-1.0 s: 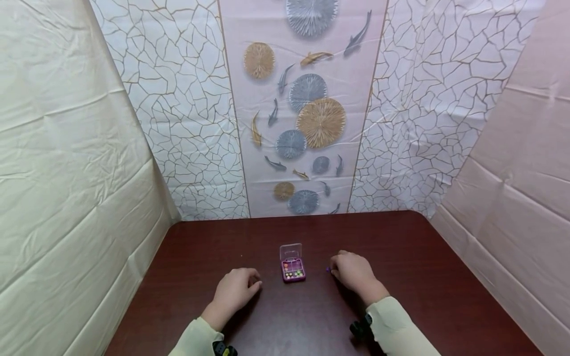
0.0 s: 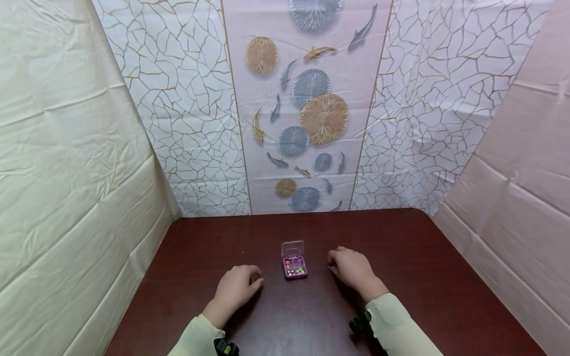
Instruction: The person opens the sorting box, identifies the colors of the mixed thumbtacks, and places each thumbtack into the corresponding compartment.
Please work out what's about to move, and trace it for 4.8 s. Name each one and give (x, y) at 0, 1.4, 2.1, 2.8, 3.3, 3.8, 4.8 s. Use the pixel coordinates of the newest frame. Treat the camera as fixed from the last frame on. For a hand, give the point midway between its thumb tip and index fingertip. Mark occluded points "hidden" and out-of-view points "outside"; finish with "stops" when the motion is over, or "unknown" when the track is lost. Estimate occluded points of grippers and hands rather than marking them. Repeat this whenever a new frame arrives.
purple thumbtack: hidden (329, 271) (309, 259) (298, 257) stops
right hand: (336, 265) (333, 266) (315, 256) (303, 255) (307, 255) (324, 258) (333, 270)

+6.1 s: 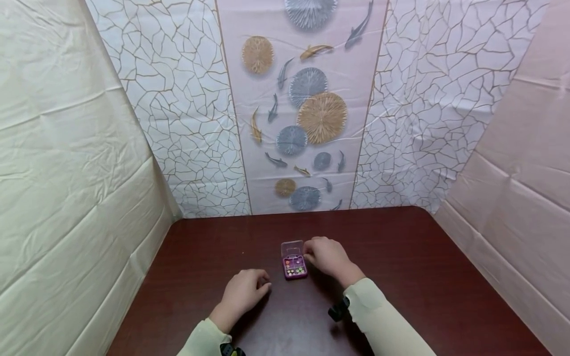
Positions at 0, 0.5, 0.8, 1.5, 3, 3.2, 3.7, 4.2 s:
left hand: (276, 281) (275, 280) (274, 280) (271, 269) (290, 246) (290, 248) (293, 261) (295, 270)
right hand: (310, 254) (304, 254) (304, 255) (309, 257) (311, 269) stops

